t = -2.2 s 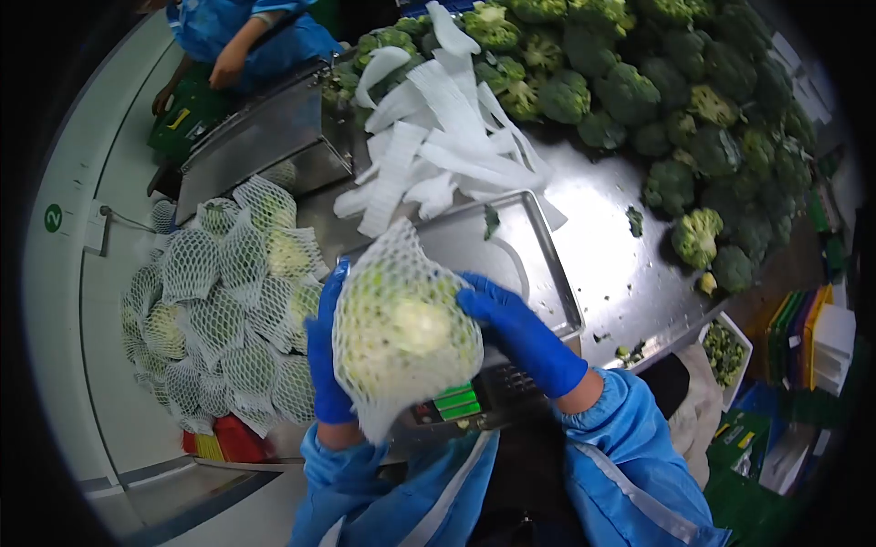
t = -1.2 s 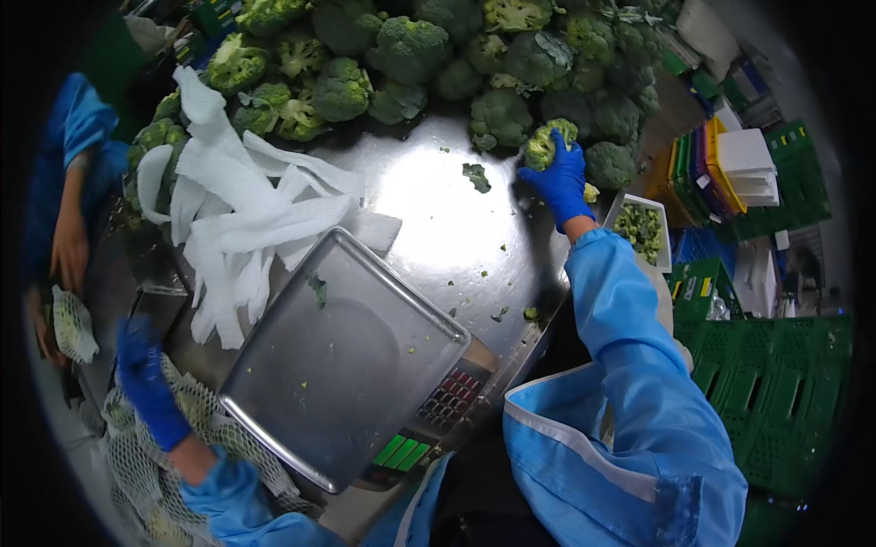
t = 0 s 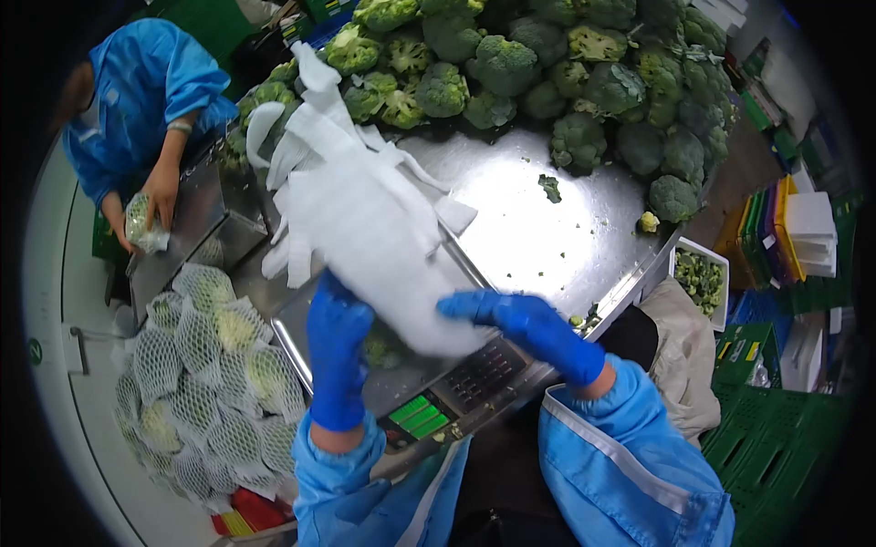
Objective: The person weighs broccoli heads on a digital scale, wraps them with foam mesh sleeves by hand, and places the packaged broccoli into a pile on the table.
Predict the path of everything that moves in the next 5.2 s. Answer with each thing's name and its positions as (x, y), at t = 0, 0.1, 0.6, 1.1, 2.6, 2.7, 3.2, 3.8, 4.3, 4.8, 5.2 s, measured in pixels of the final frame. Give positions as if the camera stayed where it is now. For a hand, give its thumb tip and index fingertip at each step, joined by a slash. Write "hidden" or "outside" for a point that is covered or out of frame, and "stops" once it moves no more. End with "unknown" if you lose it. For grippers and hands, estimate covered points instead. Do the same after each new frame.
broccoli head: (381, 347) (381, 347) (381, 347) (381, 347) (269, 326) (231, 296) (151, 216) stops
white foam mesh sleeve: (390, 260) (394, 311) (530, 430) (440, 466) (266, 313) (228, 288) (150, 216) stops
broccoli head: (578, 141) (578, 141) (578, 141) (578, 141) (578, 141) (578, 141) (578, 141) (539, 174) (349, 312) stops
white foam mesh sleeve: hidden hidden (408, 192) (408, 192) (408, 192) (408, 192) (408, 192) (408, 192) (408, 192) (474, 330) (478, 413)
left hand: (367, 302)/(344, 257) (392, 308)/(381, 276) (477, 358)/(443, 307) (381, 396)/(407, 385) (255, 363)/(247, 326) (229, 331)/(229, 306) (152, 241)/(134, 231) (301, 284)/(278, 252) (301, 364)/(258, 327) (467, 351)/(460, 321) (463, 363)/(462, 324)
right hand: (494, 301)/(452, 299) (498, 340)/(464, 325) (470, 339)/(462, 319) (452, 410)/(433, 406) (300, 317)/(302, 288) (272, 307)/(272, 272) (515, 206)/(509, 192) (547, 178)/(561, 156) (403, 281)/(419, 206) (471, 329)/(463, 290) (454, 344)/(442, 303)

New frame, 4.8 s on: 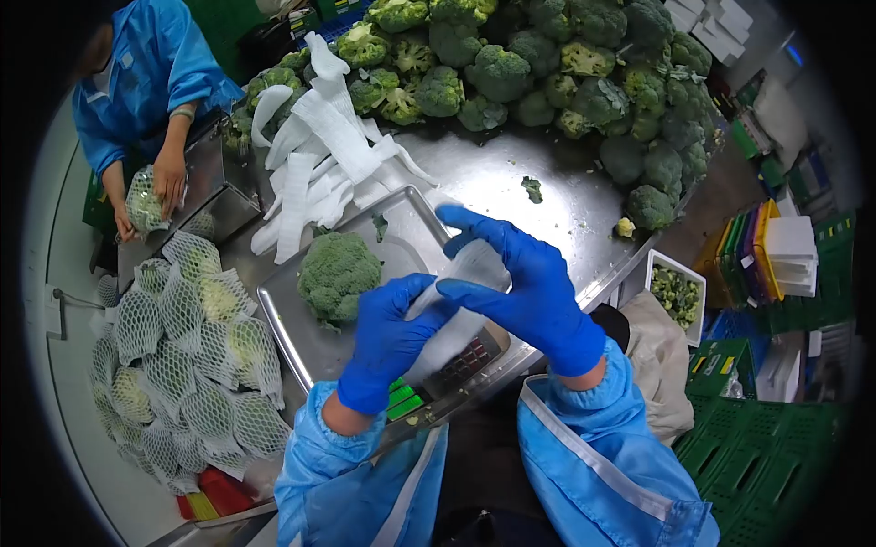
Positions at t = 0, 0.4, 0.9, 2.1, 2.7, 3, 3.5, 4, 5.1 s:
broccoli head: (338, 278) (338, 278) (338, 278) (329, 347) (347, 336) (240, 243) (153, 178) (166, 167) (166, 167)
white foam mesh sleeve: (454, 304) (454, 388) (509, 397) (340, 408) (349, 345) (241, 238) (152, 178) (165, 169) (165, 169)
broccoli head: (498, 72) (498, 72) (498, 72) (498, 72) (498, 72) (498, 72) (498, 72) (487, 88) (377, 265)
left hand: (449, 310)/(444, 282) (444, 323)/(444, 293) (435, 328)/(424, 299) (299, 326)/(315, 304) (298, 325)/(295, 303) (222, 281)/(228, 260) (150, 208)/(136, 187) (219, 191)/(205, 177) (392, 300)/(351, 236)
right hand: (456, 278)/(450, 240) (437, 302)/(429, 261) (423, 308)/(415, 281) (369, 358)/(350, 341) (372, 296)/(348, 310) (276, 268)/(280, 202) (481, 145)/(491, 127) (487, 100)/(498, 62) (476, 219)/(475, 194)

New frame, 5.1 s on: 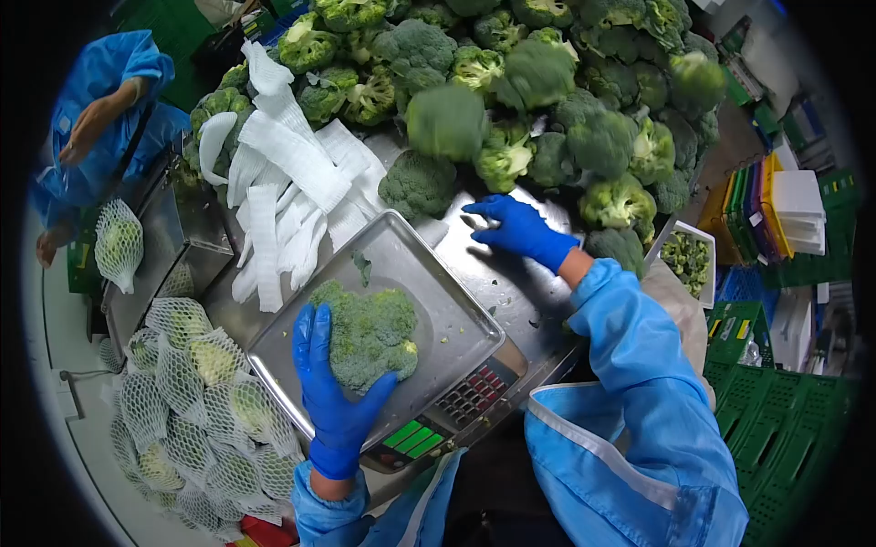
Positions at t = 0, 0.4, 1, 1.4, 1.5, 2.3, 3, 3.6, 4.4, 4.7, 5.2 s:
broccoli head: (365, 332) (363, 337) (363, 337) (363, 337) (363, 337) (363, 337) (358, 450) (356, 458) (117, 260) (101, 283) (101, 283)
white foam mesh sleeve: hidden hidden (483, 197) (471, 376) (477, 440) (432, 516) (366, 530) (351, 482) (117, 260) (101, 283) (101, 283)
broccoli head: hidden hidden (422, 185) (422, 185) (422, 185) (422, 185) (422, 185) (422, 185) (422, 185) (422, 175) (319, 365)
left hand: (390, 376)/(326, 317) (396, 373)/(328, 326) (431, 398)/(364, 346) (456, 386)/(442, 355) (476, 411)/(466, 379) (371, 437)/(395, 423) (320, 410)/(331, 381) (290, 434)/(310, 403) (125, 276)/(119, 269) (140, 277)/(131, 266) (342, 415)/(264, 333)
right hand: (473, 236)/(468, 205) (444, 215)/(438, 209) (527, 159)/(515, 169) (553, 371)/(542, 331) (539, 385)/(583, 264) (455, 469)/(427, 445) (406, 483)/(381, 462) (402, 412)/(376, 408) (404, 198)/(406, 137) (411, 204)/(427, 146) (437, 268)/(460, 207)

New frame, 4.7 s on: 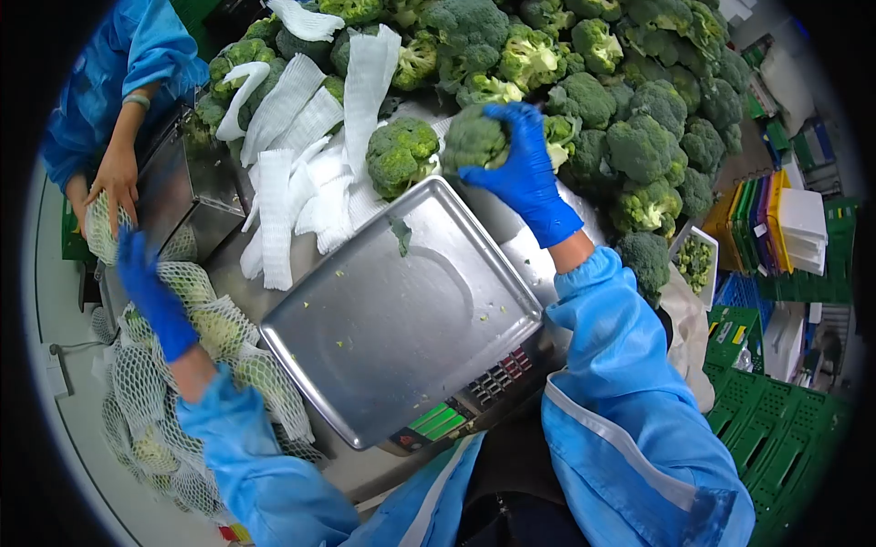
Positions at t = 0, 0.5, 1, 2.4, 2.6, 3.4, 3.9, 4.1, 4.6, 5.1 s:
broccoli head: (475, 144) (372, 342) (362, 350) (362, 350) (362, 350) (403, 460) (344, 361) (212, 296) (117, 203) (109, 233)
white foam mesh sleeve: hidden (503, 184) (508, 342) (451, 481) (430, 438) (408, 461) (344, 357) (218, 280) (116, 204) (109, 234)
broccoli head: (402, 156) (402, 156) (402, 156) (402, 156) (402, 156) (402, 156) (402, 156) (402, 156) (402, 162) (440, 228)
white foam mesh sleeve: hidden hidden hidden (268, 118) (268, 118) (268, 118) (268, 118) (268, 118) (268, 118) (280, 98)
left hand: (141, 237)/(131, 225) (403, 400)/(303, 303) (520, 365)/(538, 315) (418, 444)/(420, 418) (367, 419)/(369, 398) (364, 456)/(395, 433) (303, 390)/(265, 342) (210, 355)/(205, 299) (118, 211)/(106, 212) (295, 138)/(319, 101)
right hand: (465, 172)/(488, 114) (502, 240)/(527, 180) (581, 341)/(584, 319) (460, 433)/(430, 421) (463, 398)/(425, 388) (445, 395)/(424, 400) (361, 330)/(352, 285) (278, 359)/(259, 255) (388, 166)/(408, 116) (457, 240)/(434, 147)

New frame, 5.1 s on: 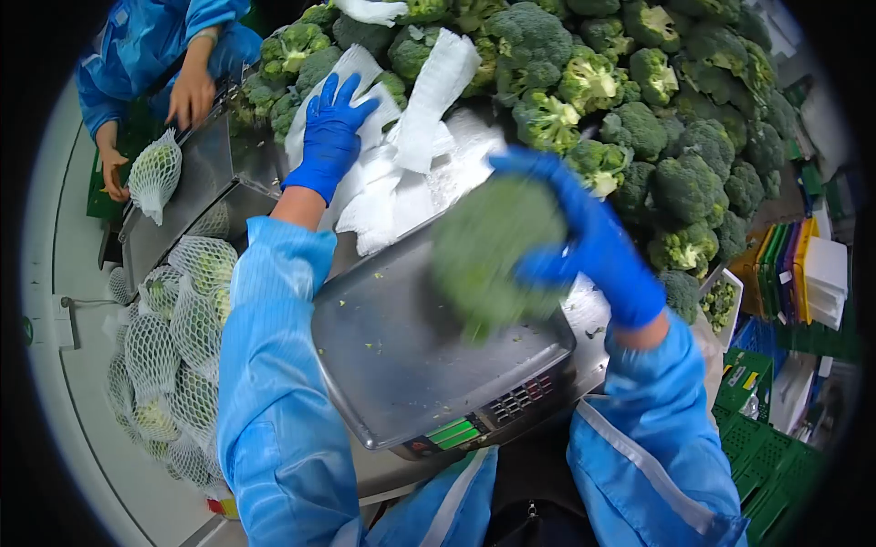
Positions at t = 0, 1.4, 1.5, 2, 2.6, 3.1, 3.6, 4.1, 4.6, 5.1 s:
broccoli head: (500, 253) (431, 373) (431, 373) (407, 296) (414, 460) (405, 372) (150, 185) stops
white foam mesh sleeve: (335, 89) (580, 499) (505, 490) (425, 354) (425, 470) (398, 378) (150, 185) stops
broccoli head: (598, 165) (598, 165) (598, 165) (598, 165) (598, 165) (598, 165) (598, 165) (598, 165) (581, 199) (428, 337)
white foam mesh sleeve: hidden (327, 102) (327, 102) (327, 102) (327, 102) (327, 102) (327, 102) (327, 102) (288, 99) (381, 483)
left hand: (347, 131)/(375, 98) (450, 462)/(462, 432) (411, 432)/(433, 406) (347, 340)/(343, 319) (375, 454)/(421, 435) (361, 411)/(313, 343) (163, 206)/(144, 197) (188, 140)/(163, 123) (287, 86)/(268, 69) (385, 474)/(367, 422)
right hand: (519, 270)/(502, 170) (573, 418)/(520, 421) (526, 478)/(498, 467) (486, 328)/(501, 270) (481, 418)/(460, 420) (432, 385)/(428, 285) (471, 209)/(461, 180) (580, 172)/(610, 131) (573, 203)/(605, 152) (465, 364)/(464, 300)

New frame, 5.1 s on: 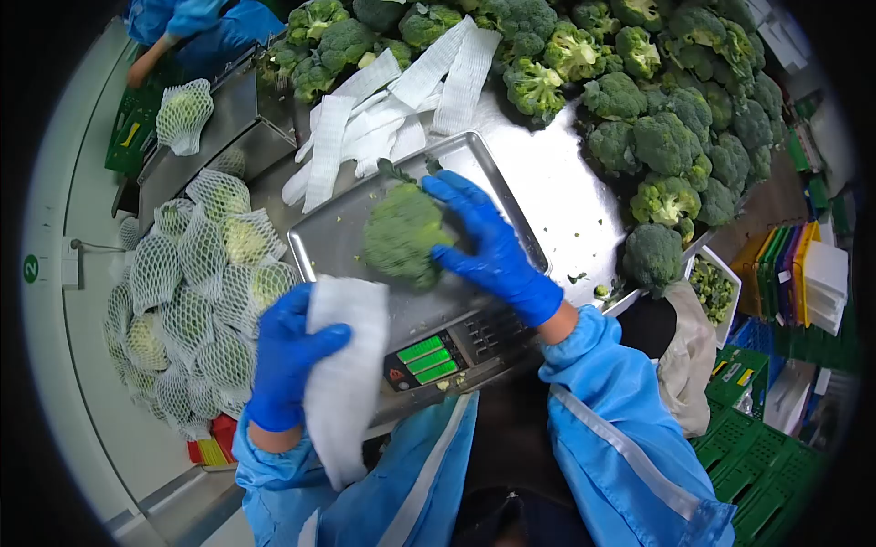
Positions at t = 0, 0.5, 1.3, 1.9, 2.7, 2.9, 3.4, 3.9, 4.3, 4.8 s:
broccoli head: (408, 235) (415, 234) (415, 234) (387, 248) (408, 280) (336, 230) (162, 132) (175, 125) stops
white foam mesh sleeve: (345, 372) (517, 356) (442, 389) (399, 310) (401, 290) (338, 223) (161, 132) (175, 125) stops
broccoli head: (534, 89) (534, 89) (534, 89) (534, 89) (534, 89) (534, 89) (534, 89) (527, 84) (565, 166) (409, 229)
left hand: (345, 336)/(339, 287) (513, 293)/(528, 270) (404, 326)/(436, 318) (349, 270)/(386, 247) (340, 286)/(353, 265) (320, 271)/(283, 221) (162, 148)/(148, 137) (271, 85)/(272, 62) (360, 81)/(371, 62) (359, 93)/(350, 75)
right hand: (436, 251)/(437, 188) (578, 245)/(562, 227) (479, 345)/(454, 337) (439, 271)/(431, 235) (448, 276)/(425, 264) (348, 249)/(372, 180) (535, 85)/(552, 59) (518, 103)/(526, 61) (600, 150)/(580, 144) (444, 215)/(464, 171)

